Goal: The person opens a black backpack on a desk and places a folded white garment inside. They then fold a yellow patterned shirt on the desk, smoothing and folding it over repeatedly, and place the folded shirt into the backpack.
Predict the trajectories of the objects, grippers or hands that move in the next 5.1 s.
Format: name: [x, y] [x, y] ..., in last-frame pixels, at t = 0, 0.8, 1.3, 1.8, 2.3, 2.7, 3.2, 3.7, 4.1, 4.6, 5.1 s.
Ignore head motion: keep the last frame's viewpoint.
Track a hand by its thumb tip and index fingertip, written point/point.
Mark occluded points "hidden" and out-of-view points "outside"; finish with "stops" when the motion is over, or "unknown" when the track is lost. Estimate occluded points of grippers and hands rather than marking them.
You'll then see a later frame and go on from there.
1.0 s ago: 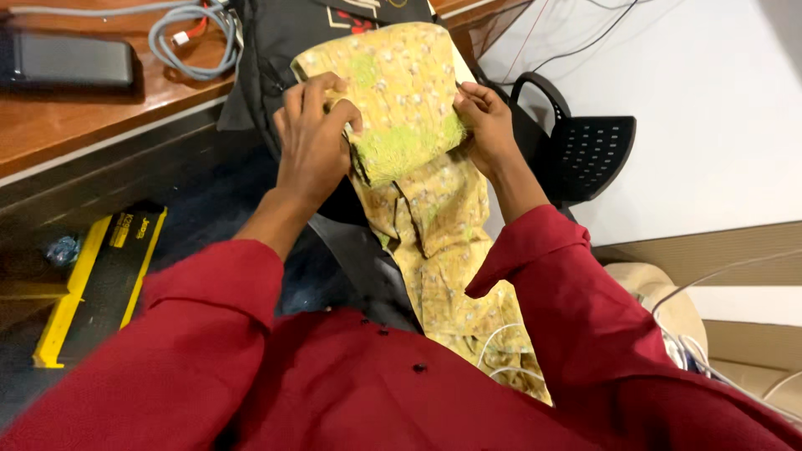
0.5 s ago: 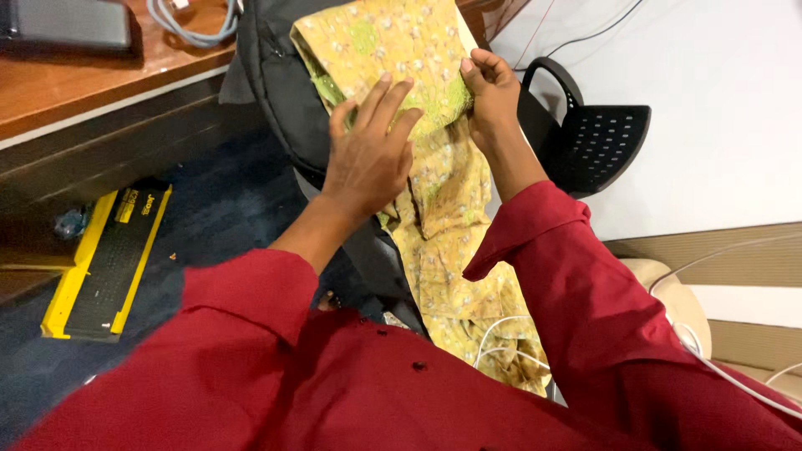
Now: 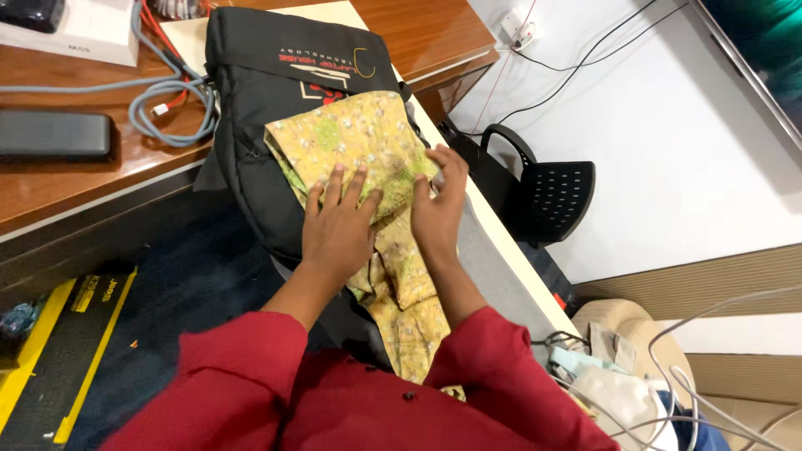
yellow patterned shirt: [382, 200] [412, 200] [416, 195] [392, 157] [418, 193] [431, 214] [427, 206] [417, 205] [416, 210] [450, 253] [468, 268]
left hand: [368, 225]/[376, 189] [380, 142]/[385, 122] [348, 124]/[316, 96] [342, 46]/[334, 21] [455, 220]/[448, 206] [399, 167]/[382, 142] [402, 147]/[383, 130] [380, 168]/[356, 142] [381, 161]/[356, 132] [482, 288]/[493, 263] [452, 248]/[444, 228]
right hand: [420, 179]/[429, 156] [349, 184]/[371, 155] [349, 192]/[371, 160] [338, 144]/[357, 114] [487, 199]/[444, 186] [451, 216]/[432, 216] [443, 212]/[434, 215] [459, 226]/[459, 224] [475, 246]/[469, 235] [519, 262]/[493, 257] [494, 281]/[490, 272]

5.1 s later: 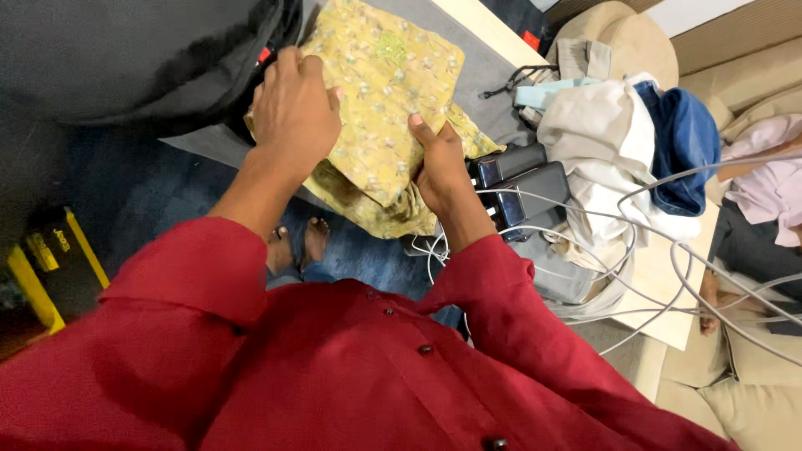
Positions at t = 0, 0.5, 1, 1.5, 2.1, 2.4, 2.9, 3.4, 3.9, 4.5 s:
yellow patterned shirt: [376, 113] [400, 120] [421, 93] [397, 114] [403, 118] [427, 82] [391, 126] [399, 132] [397, 132] [391, 131]
left hand: [340, 93]/[319, 67] [367, 105]/[326, 60] [412, 69]/[417, 33] [386, 186]/[408, 170] [347, 69]/[316, 50] [344, 13]/[344, 14] [361, 77]/[321, 63] [359, 45]/[352, 52] [404, 74]/[368, 42] [351, 80]/[327, 81]
right hand: [415, 116]/[411, 104] [440, 150]/[450, 150] [444, 146]/[445, 135] [490, 82]/[446, 91] [465, 91]/[445, 89] [509, 75]/[478, 73] [441, 128]/[433, 125] [440, 128]/[441, 127] [443, 128]/[442, 127] [446, 123]/[428, 126]

